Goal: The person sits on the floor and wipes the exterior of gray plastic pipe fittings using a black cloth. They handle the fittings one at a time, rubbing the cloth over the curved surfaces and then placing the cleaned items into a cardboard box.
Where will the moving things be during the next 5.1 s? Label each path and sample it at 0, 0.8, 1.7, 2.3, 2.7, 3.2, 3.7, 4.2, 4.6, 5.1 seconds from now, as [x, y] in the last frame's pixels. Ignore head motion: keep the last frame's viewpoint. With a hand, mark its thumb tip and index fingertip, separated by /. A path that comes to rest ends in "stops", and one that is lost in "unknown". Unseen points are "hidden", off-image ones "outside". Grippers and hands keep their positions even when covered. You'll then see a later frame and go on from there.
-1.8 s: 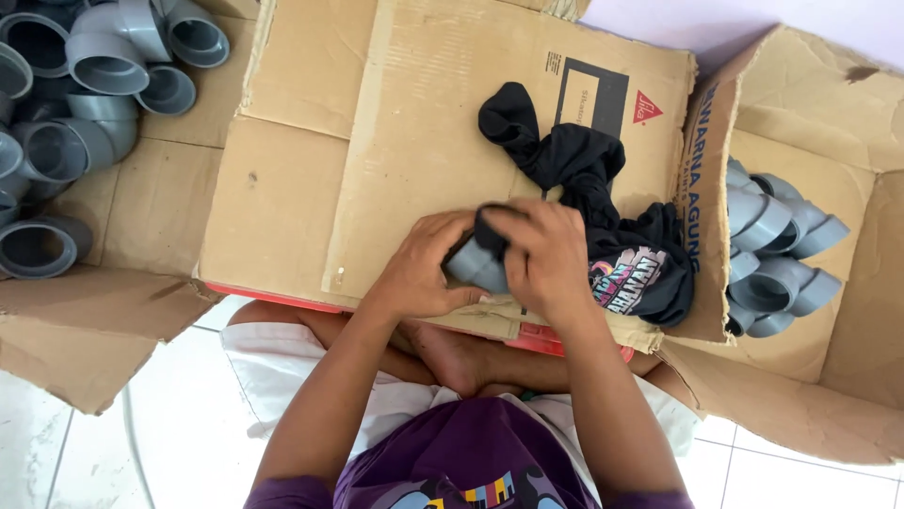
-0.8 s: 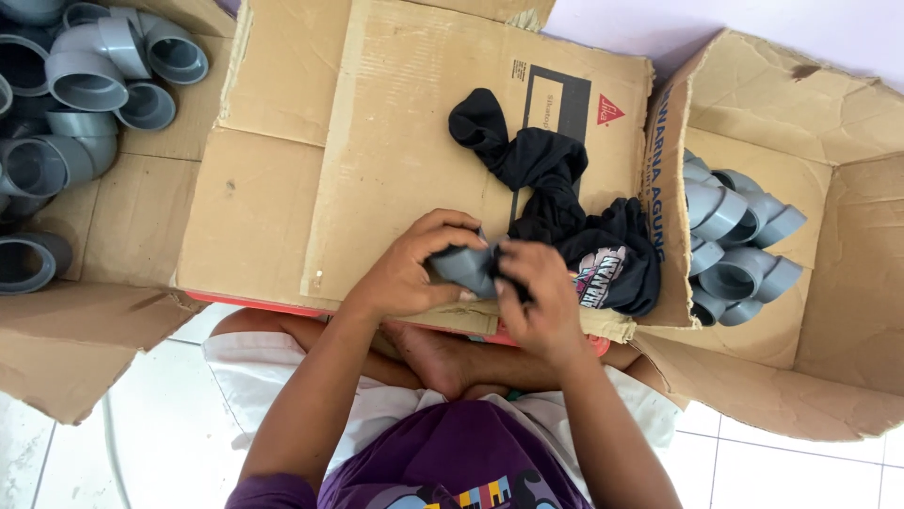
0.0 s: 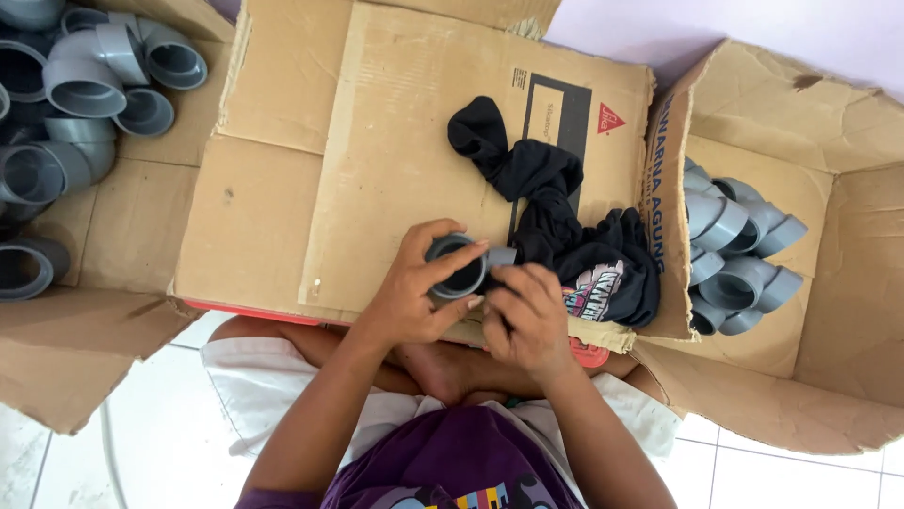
left hand: [482, 297]/[485, 242] [466, 287]/[468, 254] [464, 288]/[459, 264] [465, 290]/[458, 266] [465, 293]/[460, 263] [458, 285]/[455, 262] [457, 286]/[453, 263] [456, 286]/[450, 275] [450, 284]/[457, 270] [468, 293]/[463, 280]
right hand: [485, 301]/[483, 296] [478, 306]/[470, 304] [494, 234]/[489, 229] [477, 265]/[478, 247] [474, 302]/[468, 281] [489, 244]/[479, 230] [488, 246]/[488, 235] [469, 293]/[467, 273] [491, 261]/[488, 246] [510, 248]/[501, 226]

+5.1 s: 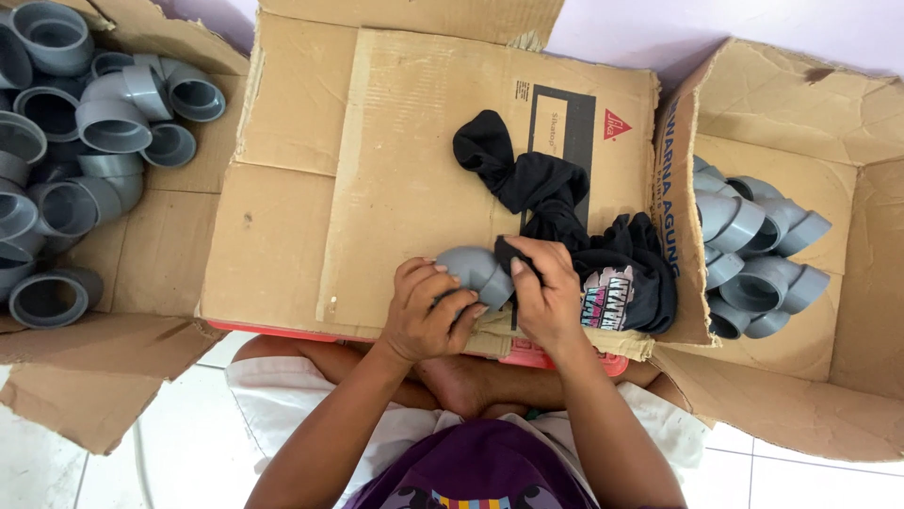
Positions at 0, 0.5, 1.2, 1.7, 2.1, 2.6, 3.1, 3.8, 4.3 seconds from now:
left hand: [479, 308]/[474, 295] [487, 300]/[475, 279] [495, 303]/[475, 282] [491, 305]/[477, 272] [471, 293]/[482, 273] [477, 288]/[480, 274] stops
right hand: [519, 261]/[508, 240] [495, 271]/[495, 255] [507, 262]/[497, 254] [488, 291]/[481, 281] [505, 283]/[502, 272] [492, 280]/[499, 270] [494, 280]/[497, 272] [490, 272]/[492, 263] [504, 274]/[506, 267]

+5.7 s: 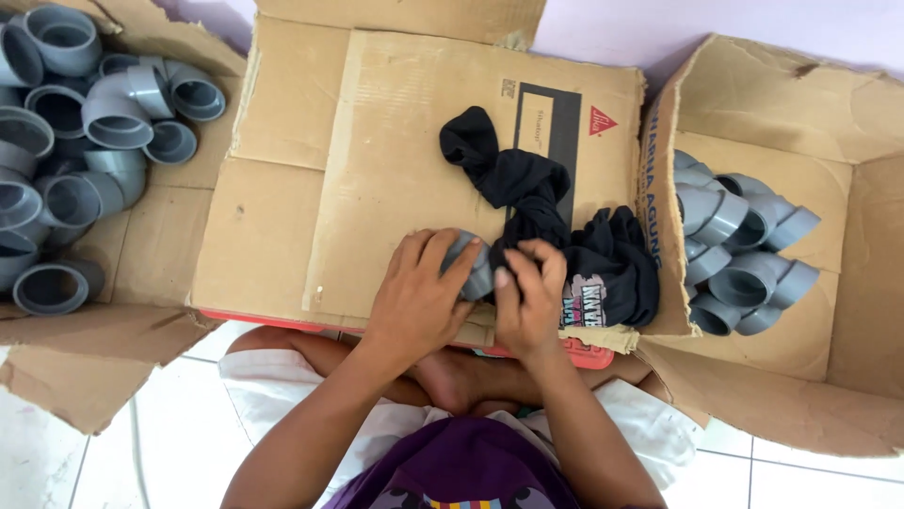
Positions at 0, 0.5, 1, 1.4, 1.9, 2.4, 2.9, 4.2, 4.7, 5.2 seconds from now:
gray plastic pipe elbow: [466, 264] [470, 266] [467, 266] [473, 259] [463, 264] [458, 260] [456, 252] [449, 248] [466, 261] [462, 259]
left hand: [465, 300]/[477, 243] [469, 306]/[474, 237] [495, 295]/[479, 234] [476, 285]/[475, 237] [481, 287]/[471, 244] [483, 291]/[467, 245] [463, 282]/[465, 245] [473, 302]/[457, 263] [472, 300]/[469, 253] [481, 297]/[473, 250]
right hand: [505, 272]/[504, 256] [504, 279]/[497, 264] [491, 291]/[487, 270] [453, 320]/[446, 304] [499, 261]/[487, 238] [477, 298]/[475, 245] [451, 304]/[454, 280] [467, 296]/[468, 269] [496, 273]/[489, 256] [483, 288]/[482, 272]

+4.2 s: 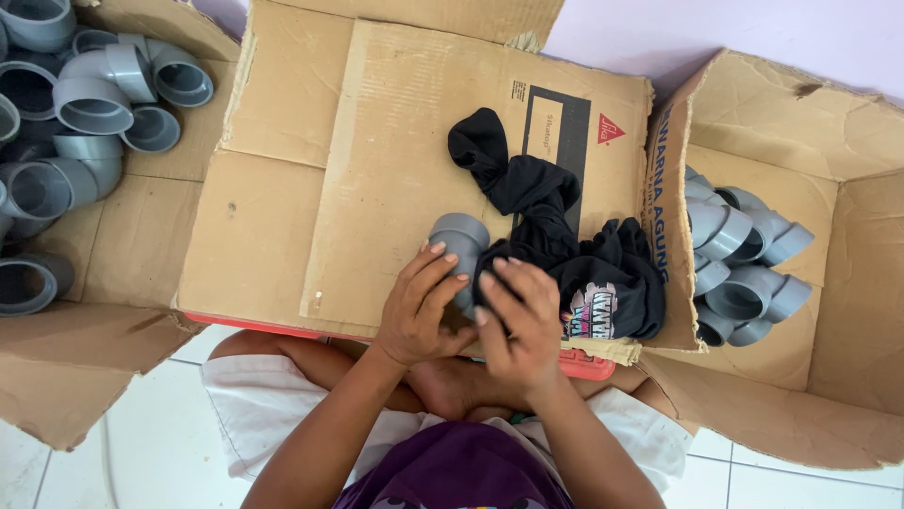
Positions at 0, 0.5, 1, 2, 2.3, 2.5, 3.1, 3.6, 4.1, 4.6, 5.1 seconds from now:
gray plastic pipe elbow: [460, 256] [478, 270] [473, 268] [464, 271] [461, 273] [466, 273] [461, 270] [457, 273] [465, 277] [468, 271] [471, 274]
left hand: [484, 313]/[470, 272] [481, 309]/[483, 262] [490, 306]/[486, 259] [475, 295]/[470, 277] [473, 300]/[458, 271] [472, 298]/[459, 263] [461, 286]/[461, 263] [460, 293]/[467, 269] [468, 295]/[467, 273] [472, 298]/[470, 274] [474, 299]/[468, 297]
right hand: [479, 307]/[482, 280] [509, 284]/[502, 266] [494, 298]/[493, 281] [496, 291]/[487, 271] [486, 304]/[471, 290] [506, 272]/[500, 243] [494, 297]/[491, 253] [473, 310]/[467, 285] [486, 307]/[486, 274] [496, 294]/[503, 256] [510, 283]/[509, 251]

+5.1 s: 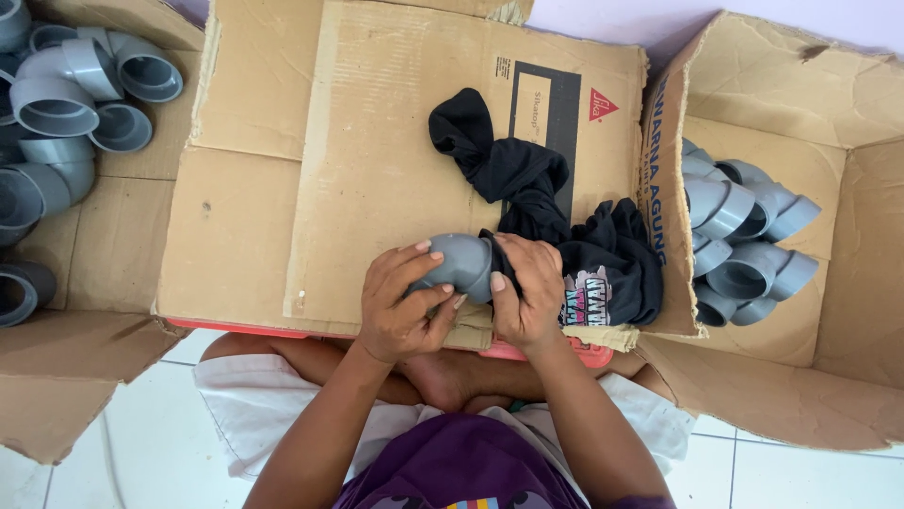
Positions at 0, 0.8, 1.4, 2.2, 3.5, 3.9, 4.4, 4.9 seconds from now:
left hand: [458, 292]/[452, 291] [470, 289]/[448, 275] [475, 297]/[437, 286] [465, 286]/[465, 252] [477, 312]/[469, 265] [480, 305]/[470, 266] [486, 313]/[469, 255] [479, 309]/[471, 263]
right hand: [495, 274]/[493, 240] [454, 310]/[452, 279] [499, 298]/[488, 259] [463, 323]/[460, 289] [463, 327]/[455, 293] [507, 298]/[494, 257] [469, 318]/[464, 285] [460, 330]/[455, 295]

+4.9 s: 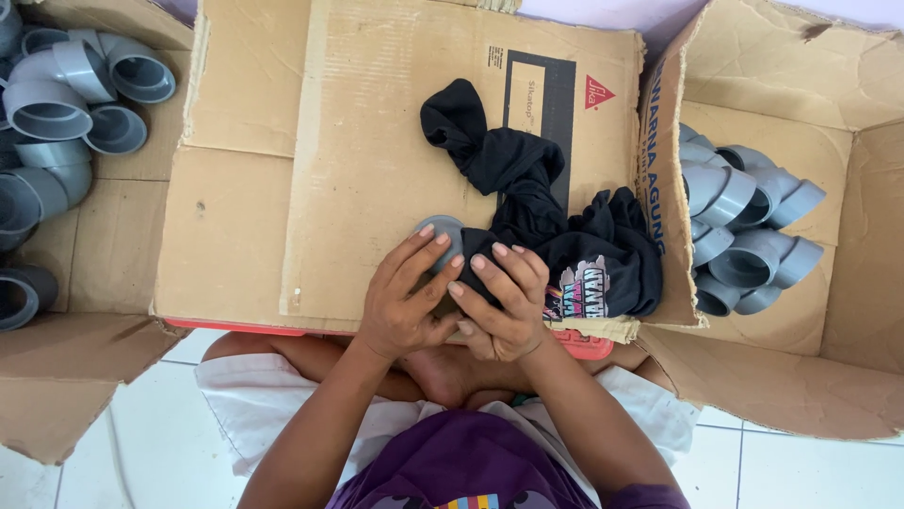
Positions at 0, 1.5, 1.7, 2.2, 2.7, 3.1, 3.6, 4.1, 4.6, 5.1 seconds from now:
gray plastic pipe elbow: [445, 253] [446, 249] [457, 255] [455, 259] [436, 240] [436, 237] [448, 247] [449, 237] [447, 253] [456, 257]
left hand: [476, 304]/[467, 258] [474, 295]/[453, 242] [482, 308]/[452, 242] [479, 298]/[451, 249] [454, 286]/[455, 248] [473, 298]/[443, 238] [472, 289]/[460, 248] [456, 278]/[449, 235] [469, 296]/[460, 254] [472, 306]/[468, 253]
right hand: [458, 325]/[452, 291] [455, 328]/[460, 278] [462, 321]/[490, 241] [481, 321]/[483, 248] [459, 332]/[449, 285] [461, 311]/[451, 281] [488, 279]/[484, 254] [443, 314]/[429, 306] [486, 273]/[478, 254] [473, 283]/[472, 268]

